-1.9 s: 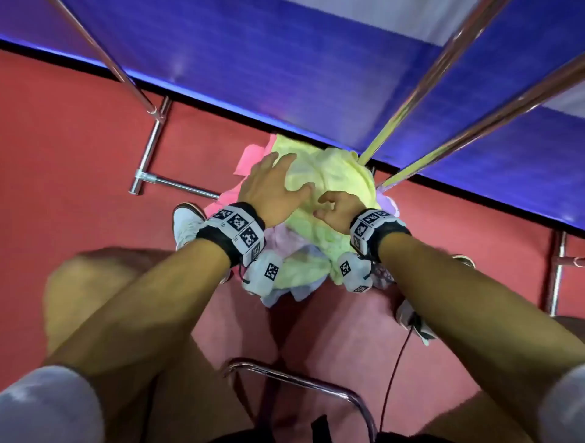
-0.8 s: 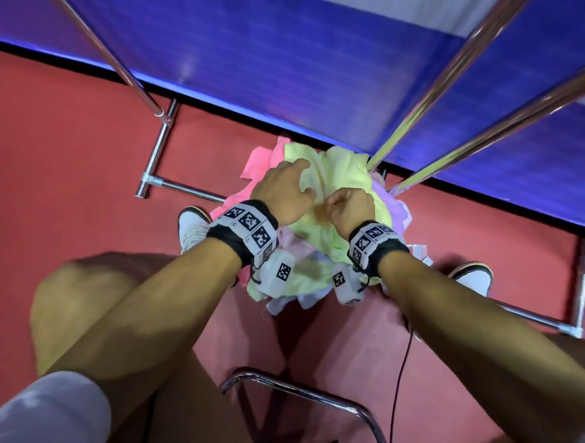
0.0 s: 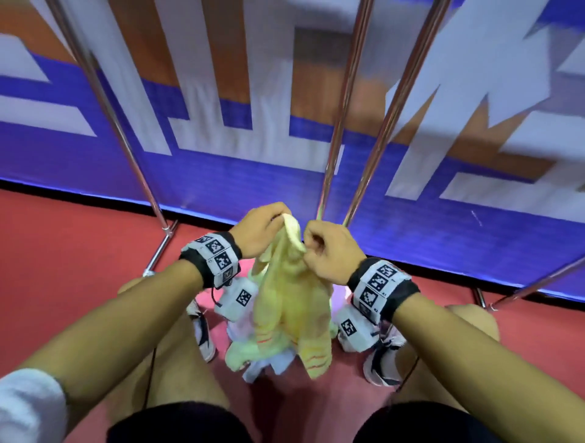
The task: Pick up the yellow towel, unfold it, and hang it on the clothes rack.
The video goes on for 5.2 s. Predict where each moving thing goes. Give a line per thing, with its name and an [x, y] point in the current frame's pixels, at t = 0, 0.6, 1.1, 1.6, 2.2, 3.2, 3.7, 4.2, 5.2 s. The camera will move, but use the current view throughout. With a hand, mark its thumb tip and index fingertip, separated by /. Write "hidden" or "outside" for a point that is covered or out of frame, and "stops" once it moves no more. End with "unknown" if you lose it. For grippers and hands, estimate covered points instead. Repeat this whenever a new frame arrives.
yellow towel: [292, 297] [298, 279] [299, 301] [286, 298] [304, 309] [294, 291] [301, 300] [298, 294] [296, 296]
left hand: [284, 218]/[288, 225] [290, 217]/[283, 227] [289, 269]/[290, 276] [281, 276]/[282, 270] [310, 278]/[307, 277] [267, 255]/[256, 256] [277, 269]/[275, 270] [305, 270]/[300, 263] [298, 270]/[304, 261]
right hand: [311, 255]/[312, 248] [309, 244]/[311, 234] [305, 262]/[319, 264] [298, 296]/[302, 283] [317, 290]/[314, 287] [331, 272]/[339, 278] [332, 271]/[335, 262] [320, 276]/[311, 262] [306, 268]/[313, 274]

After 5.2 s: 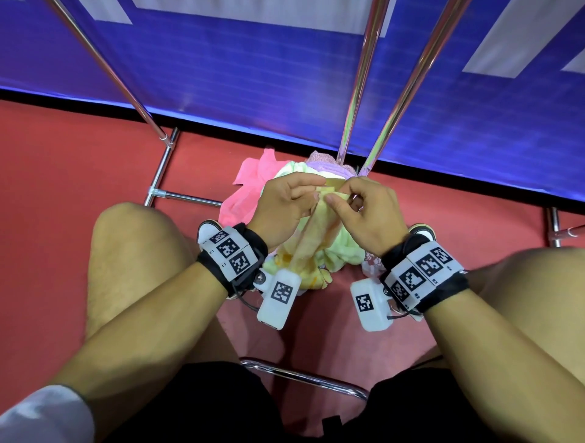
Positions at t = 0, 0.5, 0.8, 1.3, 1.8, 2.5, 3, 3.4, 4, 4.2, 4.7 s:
yellow towel: [311, 237] [311, 238] [311, 239] [310, 230] [305, 219] [308, 222] [305, 230] [303, 237] [304, 241] stops
left hand: [316, 198]/[324, 185] [316, 197]/[322, 188] [322, 203]/[324, 187] [312, 191]/[314, 176] [273, 173]/[272, 162] [271, 175]/[266, 167] [301, 188]/[294, 177] [310, 192]/[309, 180] [312, 197]/[315, 187] [311, 196]/[316, 186] [320, 210]/[317, 195]
right hand: [327, 195]/[338, 204] [327, 195]/[339, 205] [328, 196]/[340, 205] [336, 211]/[333, 207] [360, 190]/[360, 195] [361, 181]/[371, 179] [341, 194]/[329, 187] [323, 190]/[318, 187] [322, 195]/[322, 194] [321, 194]/[327, 193] [323, 197]/[332, 199]

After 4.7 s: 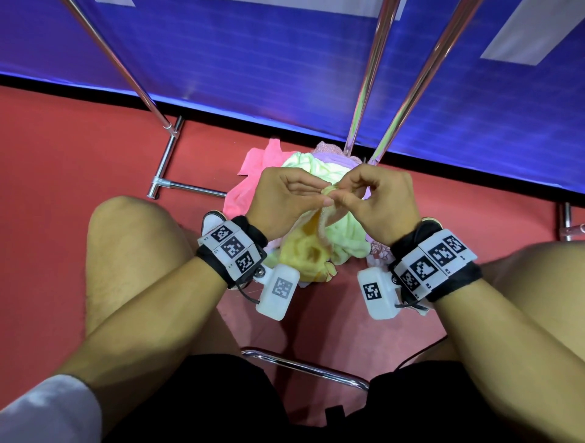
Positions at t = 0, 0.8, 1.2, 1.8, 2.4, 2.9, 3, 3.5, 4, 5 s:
yellow towel: [308, 237] [312, 230] [319, 222] outside hidden hidden hidden hidden hidden hidden
left hand: [328, 203]/[326, 187] [316, 185]/[314, 169] [313, 165]/[313, 149] unknown
right hand: [331, 190]/[340, 192] [335, 185]/[339, 181] [355, 170]/[353, 175] unknown

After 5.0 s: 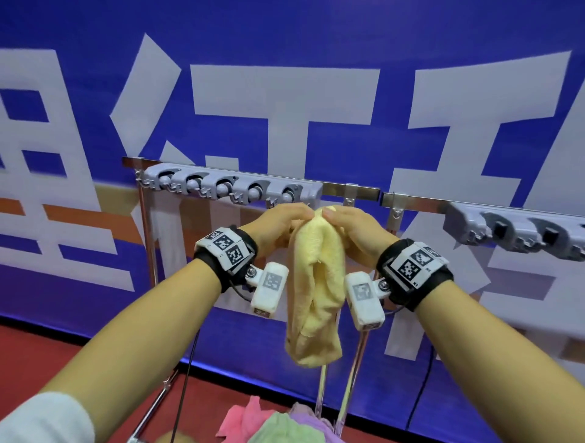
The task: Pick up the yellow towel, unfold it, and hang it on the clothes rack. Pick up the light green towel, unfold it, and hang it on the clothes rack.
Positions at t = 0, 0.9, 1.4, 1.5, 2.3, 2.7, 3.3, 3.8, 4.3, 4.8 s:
yellow towel: [315, 283] [312, 260] [320, 249] [327, 252] [296, 268] [308, 279] [299, 341] stops
left hand: [316, 215]/[317, 220] [279, 220]/[289, 196] [287, 206]/[299, 189] [293, 208]/[302, 195] [294, 230]/[309, 215] [292, 254]/[314, 239] [284, 323]/[282, 304] [298, 390]/[295, 365] [295, 408]/[293, 394] [267, 394]/[268, 388]
right hand: [322, 214]/[311, 220] [311, 187]/[301, 199] [322, 183]/[314, 196] [325, 193]/[320, 204] [305, 228]/[302, 207] [297, 244]/[309, 206] [309, 315]/[318, 288] [330, 379]/[336, 357] [316, 419]/[321, 412] [291, 435]/[295, 435]

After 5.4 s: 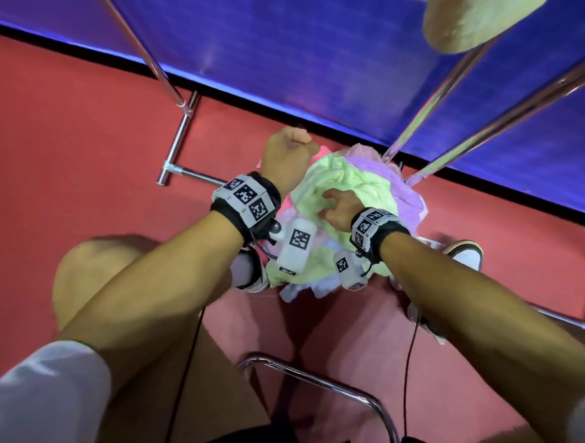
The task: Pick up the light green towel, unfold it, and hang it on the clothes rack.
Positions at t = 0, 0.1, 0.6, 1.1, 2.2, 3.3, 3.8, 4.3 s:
light green towel: [343, 190] [343, 190] [335, 204] [353, 197] [352, 220] [326, 211] [330, 214] [344, 207]
left hand: [314, 147]/[310, 141] [314, 149]/[310, 143] [334, 177]/[336, 156] [423, 195]/[411, 192] [380, 261]/[364, 205] [307, 169]/[306, 175] [271, 170]/[276, 189] [271, 171]/[276, 190]
right hand: [322, 211]/[325, 195] [322, 219]/[328, 209] [346, 212]/[354, 208] [427, 234]/[431, 209] [432, 289]/[433, 268] [400, 317]/[417, 289] [463, 292]/[451, 294] [511, 255]/[489, 263]

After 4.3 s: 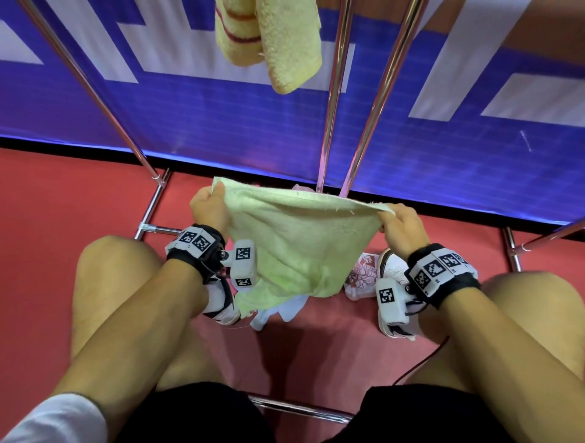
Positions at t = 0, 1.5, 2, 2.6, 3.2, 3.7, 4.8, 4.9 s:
light green towel: [297, 237] [311, 261] [313, 261] [314, 258] [303, 237] [299, 238] [312, 230] [313, 232]
left hand: [220, 186]/[224, 195] [316, 222]/[326, 224] [321, 228]/[323, 228] [315, 230]/[312, 227] [287, 204]/[289, 201] [281, 197]/[285, 197] [275, 189]/[269, 192] [279, 192]/[271, 195]
right hand: [378, 208]/[365, 214] [321, 227]/[326, 229] [323, 225]/[333, 232] [331, 232]/[330, 237] [349, 227]/[353, 234] [340, 240]/[345, 246] [353, 196]/[361, 204] [352, 197]/[361, 205]

